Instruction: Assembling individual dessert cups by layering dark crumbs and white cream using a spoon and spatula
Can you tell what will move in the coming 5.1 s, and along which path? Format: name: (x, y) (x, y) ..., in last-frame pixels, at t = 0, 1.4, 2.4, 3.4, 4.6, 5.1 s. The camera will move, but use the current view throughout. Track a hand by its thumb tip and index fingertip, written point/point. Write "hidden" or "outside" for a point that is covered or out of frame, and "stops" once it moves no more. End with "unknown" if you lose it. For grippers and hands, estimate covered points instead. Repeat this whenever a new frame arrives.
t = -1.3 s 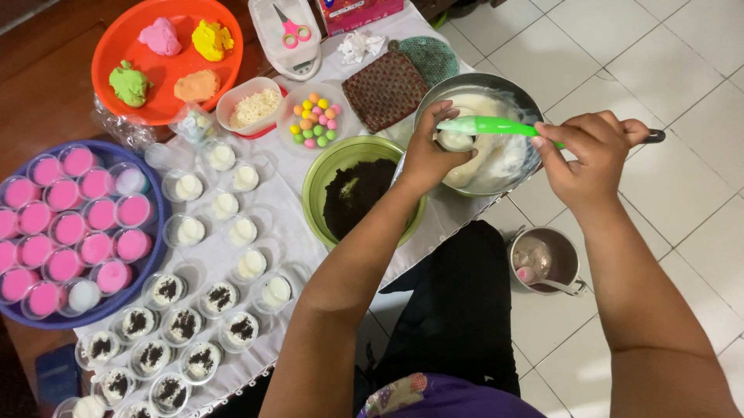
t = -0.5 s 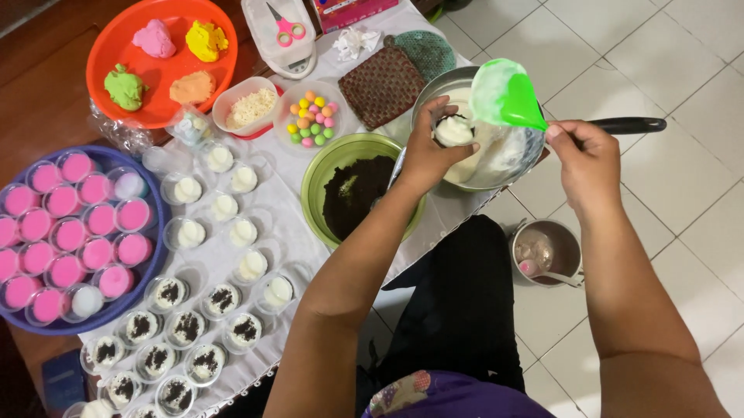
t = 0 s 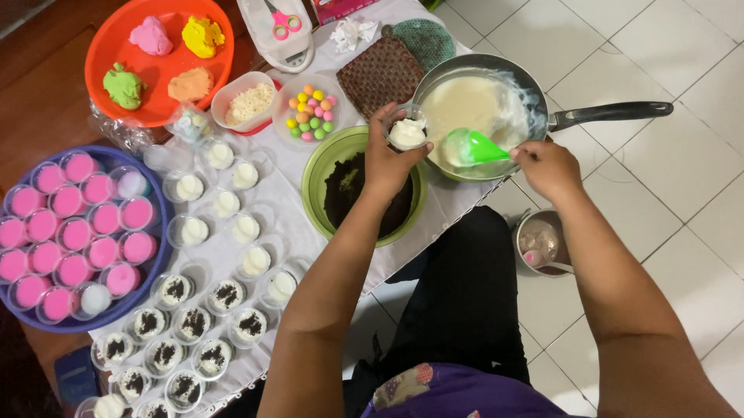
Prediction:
green plastic spatula: (488, 151) (486, 129) (501, 128) (488, 143) (512, 121) (497, 144)
clear plastic dessert cup: (406, 131) (441, 140) (437, 139) (403, 153) (389, 166) (298, 253)
left hand: (431, 145)/(393, 105) (461, 164)/(428, 112) (459, 159)/(424, 118) (429, 170)/(389, 128) (412, 182)/(368, 147) (327, 254)/(271, 239)
right hand: (517, 154)/(516, 154) (520, 140)/(526, 134) (531, 150)/(536, 141) (515, 156)/(514, 154) (543, 143)/(541, 141) (378, 149)/(381, 149)

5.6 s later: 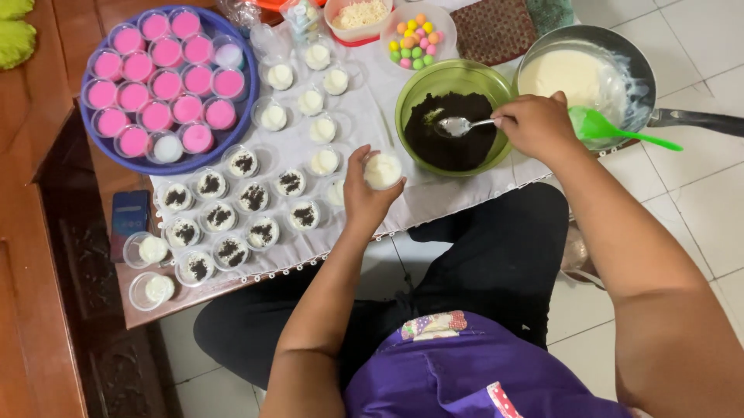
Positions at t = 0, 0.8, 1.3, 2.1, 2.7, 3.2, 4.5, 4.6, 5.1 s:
metal spoon: (470, 124) (438, 125) (459, 147) (426, 140) (478, 117) (473, 111) (473, 141) (473, 140) (484, 131)
clear plastic dessert cup: (382, 171) (399, 144) (379, 163) (405, 147) (289, 134) (272, 142) hidden hidden (280, 156)
clear plastic dessert cup: (271, 116) (271, 116) (271, 116) (271, 116) (271, 116) (271, 116) (294, 124) (310, 138) (402, 144)
left hand: (405, 183)/(367, 146) (424, 158)/(386, 115) (402, 177)/(368, 139) (429, 163)/(394, 120) (315, 136)/(272, 118) (295, 150)/(263, 137) (308, 135)/(276, 103) (323, 152)/(293, 118) (421, 165)/(395, 118)
right hand: (498, 122)/(497, 121) (486, 131)/(475, 123) (489, 148)/(486, 146) (478, 136)/(471, 139) (526, 130)/(526, 122) (529, 129)/(529, 120) (494, 149)/(493, 146) (497, 147)/(496, 142) (517, 136)/(515, 131)

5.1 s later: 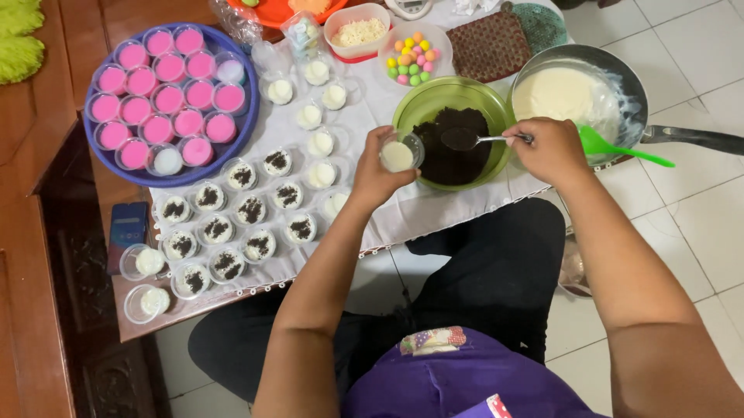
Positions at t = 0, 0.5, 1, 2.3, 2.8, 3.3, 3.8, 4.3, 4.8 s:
green plastic spatula: (604, 146) (604, 146) (604, 146) (604, 146) (604, 146) (590, 149) (612, 139) (604, 125) (614, 116)
metal spoon: (480, 139) (485, 122) (462, 148) (455, 151) (499, 132) (541, 93) stops
clear plastic dessert cup: (400, 153) (443, 135) (441, 147) (424, 153) (414, 152) (413, 166) (416, 170) (420, 174) (419, 175)
left hand: (419, 174)/(392, 128) (463, 160)/(444, 114) (458, 173)/(436, 118) (443, 165)/(406, 143) (438, 165)/(407, 138) (430, 187)/(409, 135) (427, 196)/(420, 145) (429, 201)/(422, 149) (429, 204)/(422, 149)
right hand: (512, 144)/(509, 139) (513, 128)/(501, 134) (495, 152)/(493, 147) (483, 161)/(482, 158) (523, 139)/(520, 137) (622, 141)/(628, 143) (636, 148)/(639, 150) (638, 125)/(639, 137) (653, 101)/(655, 115)

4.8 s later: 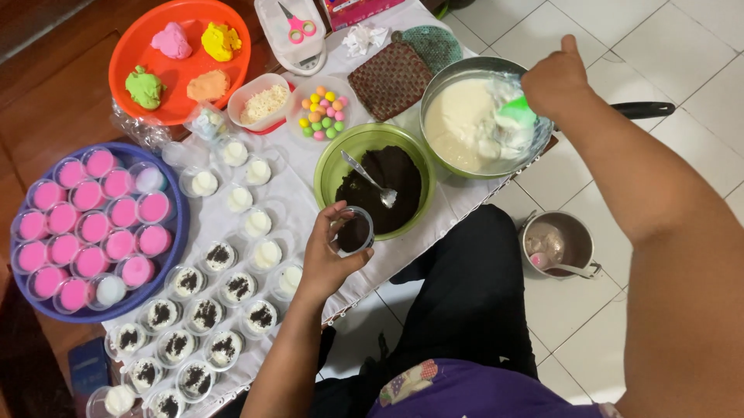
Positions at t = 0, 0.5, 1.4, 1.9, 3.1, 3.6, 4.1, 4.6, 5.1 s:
green plastic spatula: (520, 111) (523, 134) (525, 116) (535, 117) (489, 121) (487, 122) (486, 126) (501, 122) (527, 99)
clear plastic dessert cup: (350, 230) (360, 228) (419, 154) (440, 139) (450, 135) (447, 132) (445, 131) (449, 132) (438, 126)
left hand: (366, 255)/(344, 205) (377, 253)/(354, 204) (442, 177)/(406, 129) (460, 163)/(431, 116) (468, 160)/(440, 114) (466, 159)/(440, 112) (467, 159)/(432, 109) (472, 159)/(443, 110) (460, 146)/(423, 106)
right hand: (547, 89)/(554, 101) (558, 129)/(564, 141) (546, 131)/(544, 126) (559, 134)/(557, 132) (527, 123)/(524, 121) (524, 128)/(524, 124) (522, 133)/(525, 130) (539, 134)/(541, 131) (556, 122)/(555, 117)

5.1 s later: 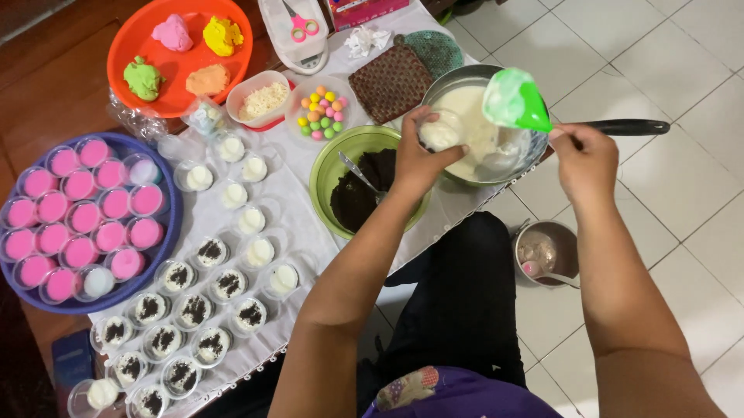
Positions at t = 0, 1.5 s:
green plastic spatula: (530, 110) (486, 135)
right hand: (557, 135)/(556, 129) (523, 146)/(525, 151)

